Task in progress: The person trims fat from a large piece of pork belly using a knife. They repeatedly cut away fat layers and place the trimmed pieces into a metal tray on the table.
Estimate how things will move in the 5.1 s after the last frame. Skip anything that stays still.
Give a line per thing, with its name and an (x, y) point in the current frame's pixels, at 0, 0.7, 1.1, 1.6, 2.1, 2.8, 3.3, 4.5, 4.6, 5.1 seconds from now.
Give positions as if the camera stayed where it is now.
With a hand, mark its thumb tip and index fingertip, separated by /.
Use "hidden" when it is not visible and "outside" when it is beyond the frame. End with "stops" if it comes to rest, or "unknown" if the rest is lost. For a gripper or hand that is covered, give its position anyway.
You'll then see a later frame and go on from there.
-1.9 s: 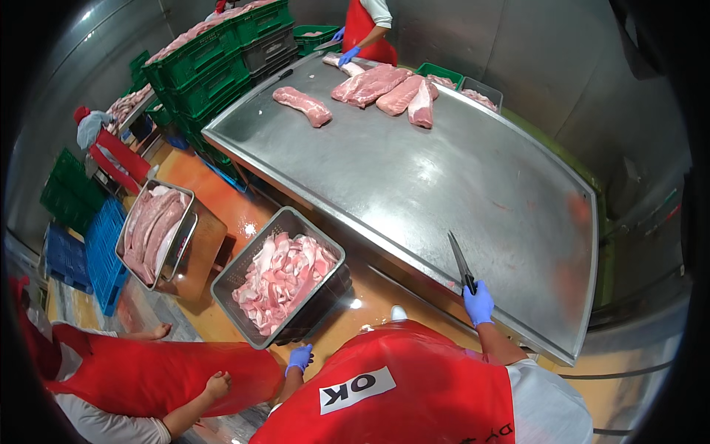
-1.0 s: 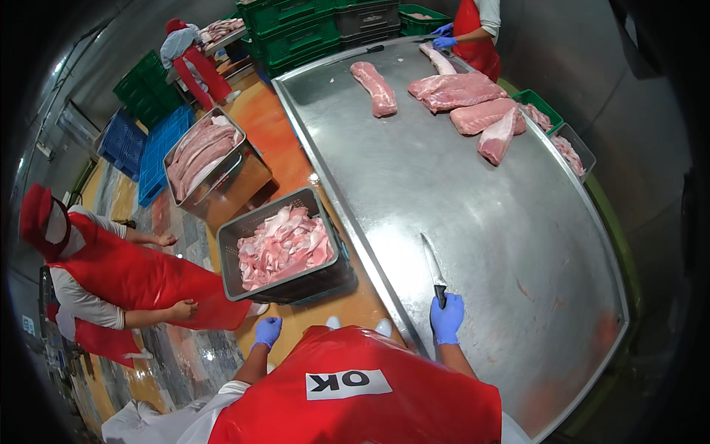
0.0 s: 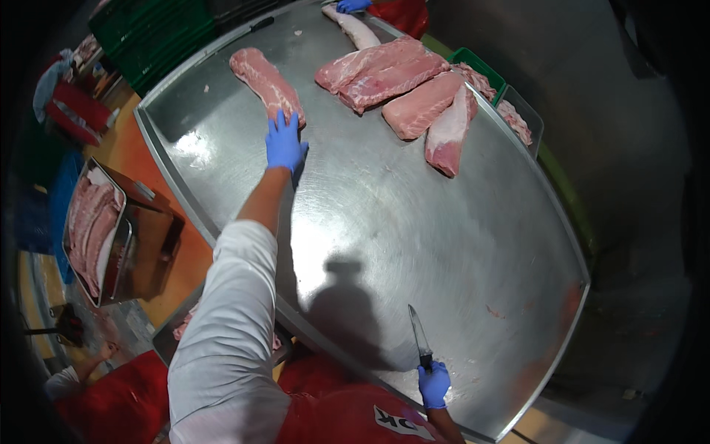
black-handled knife: (422, 341) (426, 338) (435, 329) (458, 333) (465, 335) (426, 290) (413, 272) (413, 288) (400, 280) (396, 286)
long piece of pork: (270, 85) (267, 103) (329, 218) (415, 314) (428, 320) (428, 320) (423, 307) (424, 323) stops
left hand: (304, 144)/(296, 112) (297, 141)/(293, 136) (371, 280)/(369, 269) (415, 385)/(426, 365) (397, 284)/(387, 286) (398, 274)/(392, 282) (397, 270)/(386, 262) (390, 278)/(386, 285) (389, 278)/(386, 285) (383, 278)/(379, 288)
right hand: (419, 369)/(429, 365) (423, 368)/(432, 367) (424, 352)/(432, 355) (452, 355)/(454, 359) (463, 361)/(460, 361) (443, 310)/(445, 308) (433, 289)/(438, 292) (433, 303)/(435, 305) (420, 298)/(423, 299) (416, 305)/(418, 305)

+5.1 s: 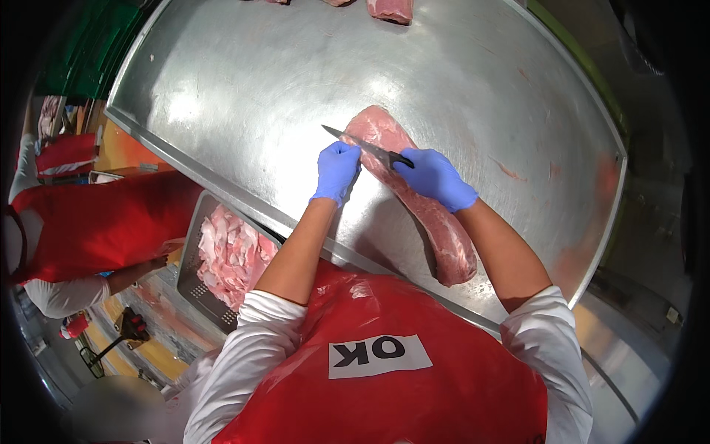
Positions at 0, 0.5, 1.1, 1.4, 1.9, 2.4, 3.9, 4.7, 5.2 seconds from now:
black-handled knife: (371, 149) (385, 155) (353, 146) (376, 152) (361, 149) (369, 159) (384, 170) (365, 173) (424, 212)
long piece of pork: (420, 195) (421, 194) (415, 194) (419, 192) (410, 192) (398, 193) (398, 187) (392, 184) (388, 178)
thin strip of pork trimming: hidden hidden hidden hidden hidden hidden (347, 162) (341, 153) (332, 163)
left hand: (358, 146)/(356, 158) (356, 147)/(354, 158) (357, 149)/(355, 167) (352, 146)/(349, 157) (348, 138)/(342, 151) (329, 129)/(328, 142) (315, 131)/(321, 134) (307, 121)/(313, 123) (295, 137)/(300, 137)
right hand: (400, 165)/(406, 167) (413, 168)/(421, 168) (381, 155)/(395, 155) (399, 164)/(411, 161) (384, 162)/(395, 160) (384, 169)/(394, 169) (403, 174)/(419, 170) (379, 179)/(397, 170) (447, 222)/(460, 218)

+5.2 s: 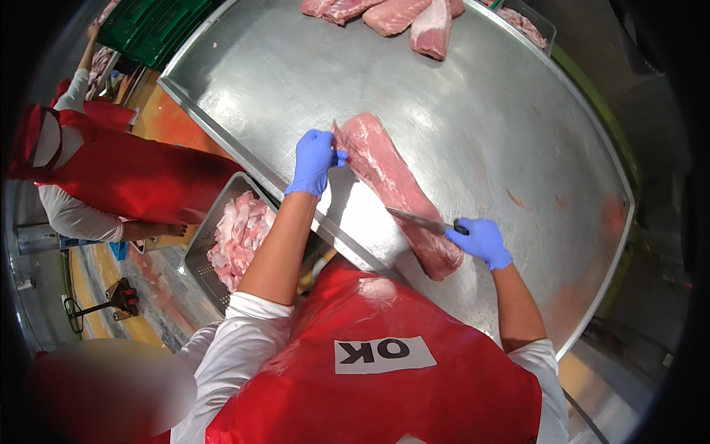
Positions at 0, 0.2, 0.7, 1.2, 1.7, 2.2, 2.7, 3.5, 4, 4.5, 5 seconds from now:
black-handled knife: (428, 223) (437, 223) (398, 195) (405, 201) (440, 244) (476, 222) (468, 220) (490, 245) (503, 253) (461, 202) (488, 229)
long piece of pork: (402, 196) (399, 195) (402, 193) (399, 195) (395, 197) (393, 195) (393, 195) (402, 198) (407, 187) (404, 173) (414, 176)
thin strip of pork trimming: (356, 163) (341, 184) (361, 169) (365, 173) (335, 127) (181, 171) hidden hidden hidden hidden hidden
left hand: (330, 136)/(334, 137) (299, 162)/(303, 164) (329, 134)/(332, 139) (342, 135)/(345, 141) (288, 82)/(298, 88) (140, 164)/(147, 165) (357, 202)/(361, 188) (403, 206)/(405, 190) (357, 220)/(354, 184) (350, 173)/(358, 149) (361, 176)/(365, 159)
right hand: (447, 233)/(461, 233) (451, 236)/(463, 241) (411, 200)/(435, 199) (419, 208)/(435, 210) (469, 246)/(480, 239) (476, 243)/(472, 258) (471, 242)/(467, 256) (487, 256)/(479, 267) (485, 270)/(483, 277) (453, 232)/(457, 233) (475, 245)/(474, 248)

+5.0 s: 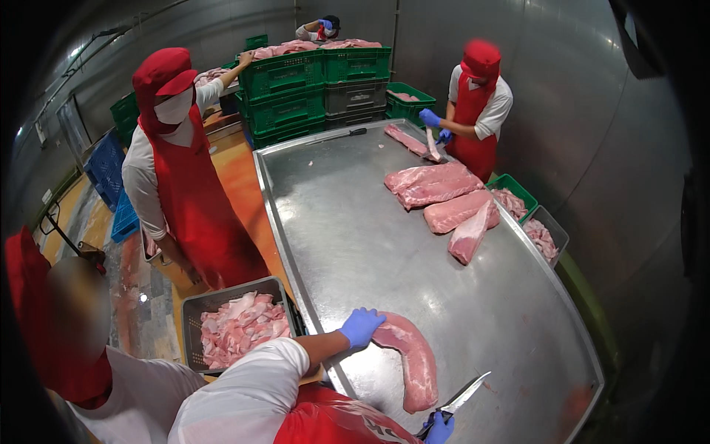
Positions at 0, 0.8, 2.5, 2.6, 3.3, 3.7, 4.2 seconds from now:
black-handled knife: (458, 401) (537, 372) (458, 378) (456, 380) (457, 370) (454, 362) (449, 356)
long piece of pork: (414, 347) (416, 346) (406, 332) stops
left hand: (374, 332)/(383, 321) (367, 320)/(371, 329) (360, 323)/(374, 306) (358, 321)/(370, 304) (429, 369)/(440, 346) stops
right hand: (442, 411)/(441, 413) (516, 380)/(517, 380) (459, 394)/(456, 401) (456, 395)/(452, 402) (458, 389)/(450, 394) (455, 380)/(445, 387) (448, 376)/(439, 384)

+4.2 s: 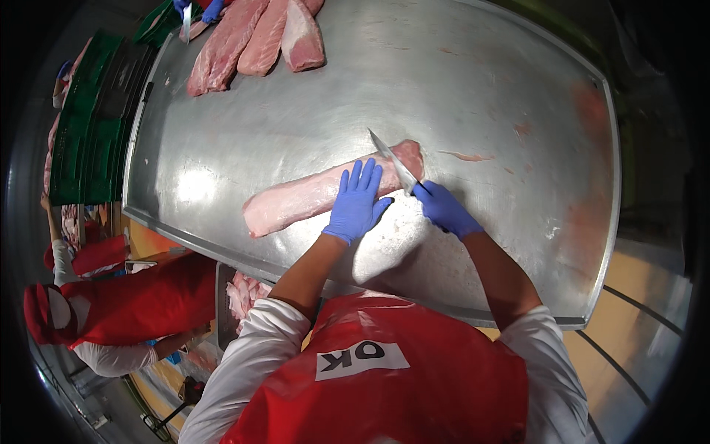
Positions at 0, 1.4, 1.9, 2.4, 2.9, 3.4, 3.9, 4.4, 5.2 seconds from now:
black-handled knife: (399, 169) (410, 219) (411, 224) (400, 205) (390, 190) (380, 187) (370, 178) (366, 174) (364, 200)
left hand: (392, 200)/(376, 167) (387, 191)/(382, 195) (398, 182)/(390, 180) (395, 168)/(386, 170) (393, 160)/(380, 165) (377, 153)/(370, 162) (373, 150)/(367, 160) (372, 143)/(368, 156) (363, 139)/(366, 152)
right hand: (418, 191)/(419, 204) (422, 245)/(418, 250) (418, 242)/(413, 251) (403, 217)/(402, 227) (393, 196)/(393, 208) (381, 196)/(382, 207) (371, 186)/(373, 196) (368, 183)/(371, 195) (368, 213)/(372, 219)

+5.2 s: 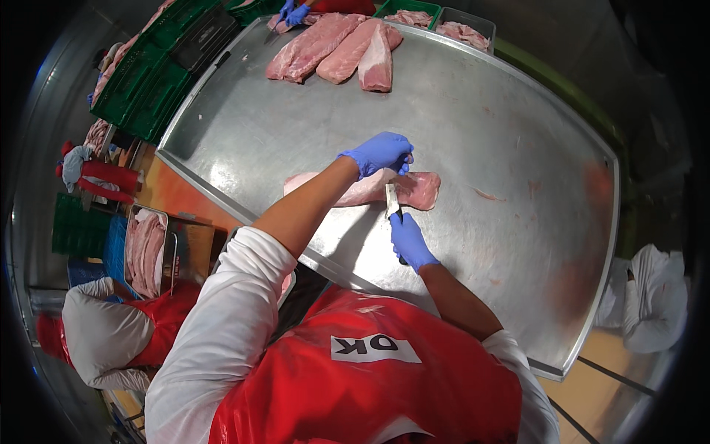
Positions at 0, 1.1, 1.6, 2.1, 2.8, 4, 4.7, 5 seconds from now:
black-handled knife: (393, 204) (385, 208) (380, 207) (371, 206) (364, 199) (346, 210) (343, 217) (335, 202)
left hand: (412, 148)/(411, 159) (409, 148)/(408, 160) (415, 153)/(413, 164) (416, 156)/(412, 168) (400, 136)/(398, 149) (378, 126)/(377, 143) (386, 129)/(386, 148) (395, 129)/(394, 146)
right hand: (394, 214)/(394, 223) (383, 211)/(381, 221) (377, 210)/(375, 219) (369, 212)/(366, 221) (363, 212)/(361, 223) (342, 216)/(342, 227) (339, 225)/(340, 234) (328, 205)/(331, 217)

